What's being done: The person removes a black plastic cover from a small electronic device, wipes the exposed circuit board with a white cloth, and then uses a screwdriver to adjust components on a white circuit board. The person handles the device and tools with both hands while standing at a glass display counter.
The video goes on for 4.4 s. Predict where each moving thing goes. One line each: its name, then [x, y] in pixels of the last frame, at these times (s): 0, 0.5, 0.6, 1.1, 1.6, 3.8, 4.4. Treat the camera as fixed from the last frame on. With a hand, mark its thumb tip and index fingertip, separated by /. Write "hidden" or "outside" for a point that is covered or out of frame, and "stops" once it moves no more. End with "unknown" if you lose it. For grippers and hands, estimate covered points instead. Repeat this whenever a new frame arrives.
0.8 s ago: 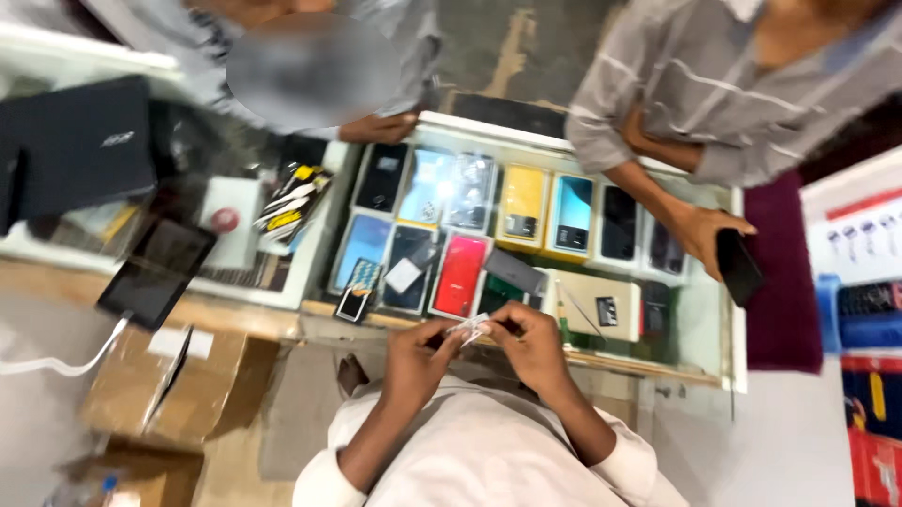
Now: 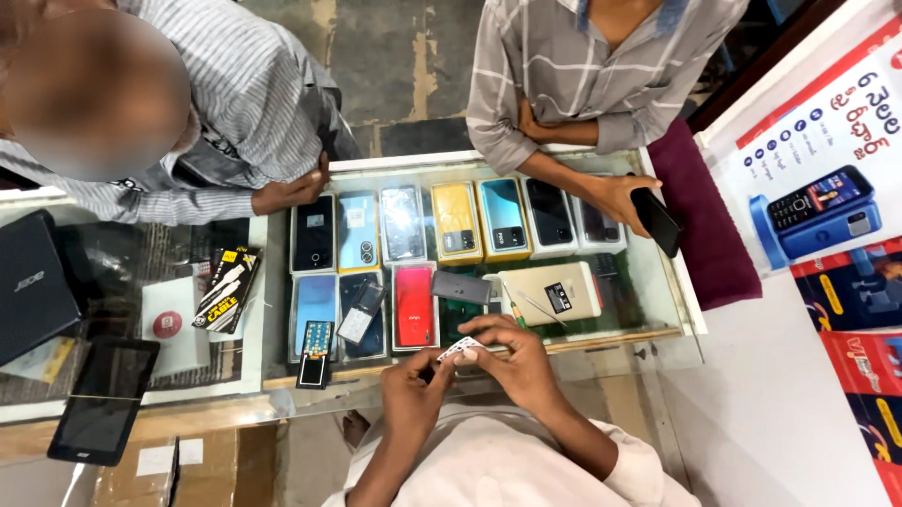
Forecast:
white keypad dome sticker sheet: [458, 349] [473, 329] [470, 330] [466, 332] [461, 339] hidden [518, 335]
small keypad phone with exposed blue circuit board: [316, 352] [316, 352] [316, 352] [316, 352] [316, 352] [320, 339] [428, 350]
left hand: [453, 359]/[452, 359] [448, 377]/[424, 392] [448, 382]/[431, 375] [448, 358]/[422, 328] [458, 353]/[456, 356] [339, 346]/[303, 325] [443, 349]/[425, 318]
right hand: [469, 353]/[468, 349] [482, 335]/[486, 338] [479, 338]/[484, 337] [474, 338]/[475, 339] [470, 346]/[468, 342] [600, 435]/[581, 426] [522, 338]/[518, 333]

